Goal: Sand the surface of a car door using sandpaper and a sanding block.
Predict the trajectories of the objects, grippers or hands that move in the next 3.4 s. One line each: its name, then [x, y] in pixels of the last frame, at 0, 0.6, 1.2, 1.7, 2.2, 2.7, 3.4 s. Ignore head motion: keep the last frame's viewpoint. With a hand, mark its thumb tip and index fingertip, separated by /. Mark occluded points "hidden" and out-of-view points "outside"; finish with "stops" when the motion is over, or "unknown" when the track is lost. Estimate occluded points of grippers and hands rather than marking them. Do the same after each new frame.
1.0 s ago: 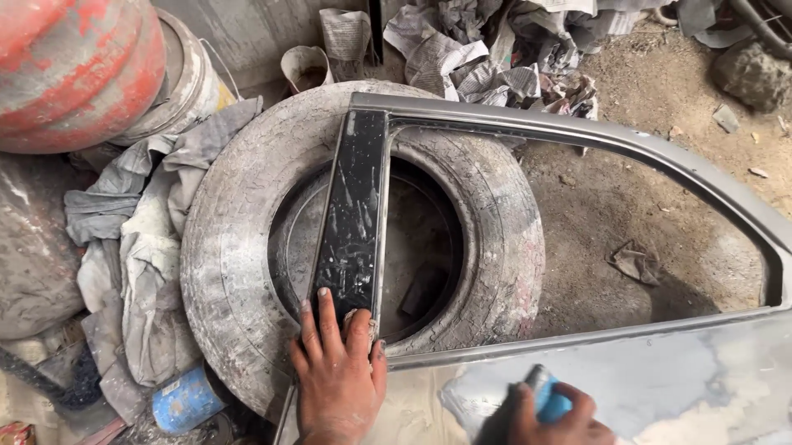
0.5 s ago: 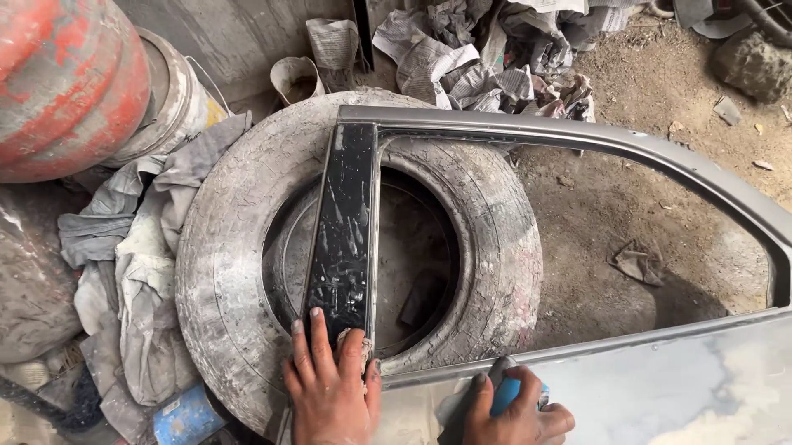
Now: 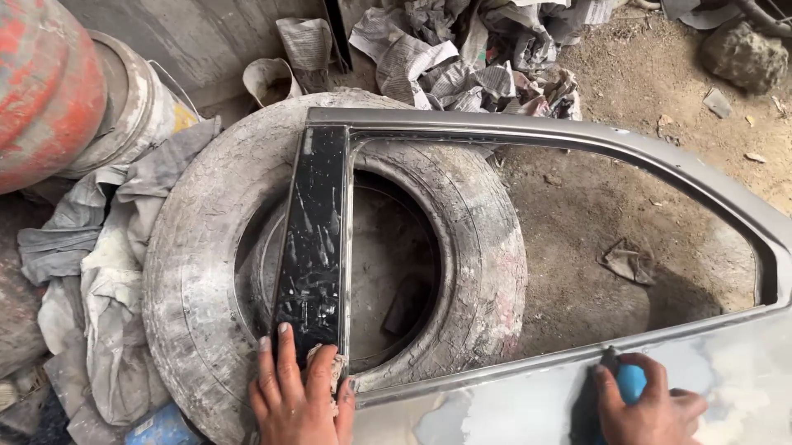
blue sanding block with sandpaper: [626, 378] outside outside outside outside outside outside
left hand: [357, 386]/[336, 341] [356, 388]/[335, 339] [350, 387]/[330, 337] [357, 387]/[338, 337] [345, 387]/[324, 341] [339, 387]/[321, 343] [338, 386]/[319, 344]
right hand: [639, 368]/[678, 362] outside/[397, 426] outside/[423, 433] [686, 393]/[706, 384] outside/[457, 418] outside outside

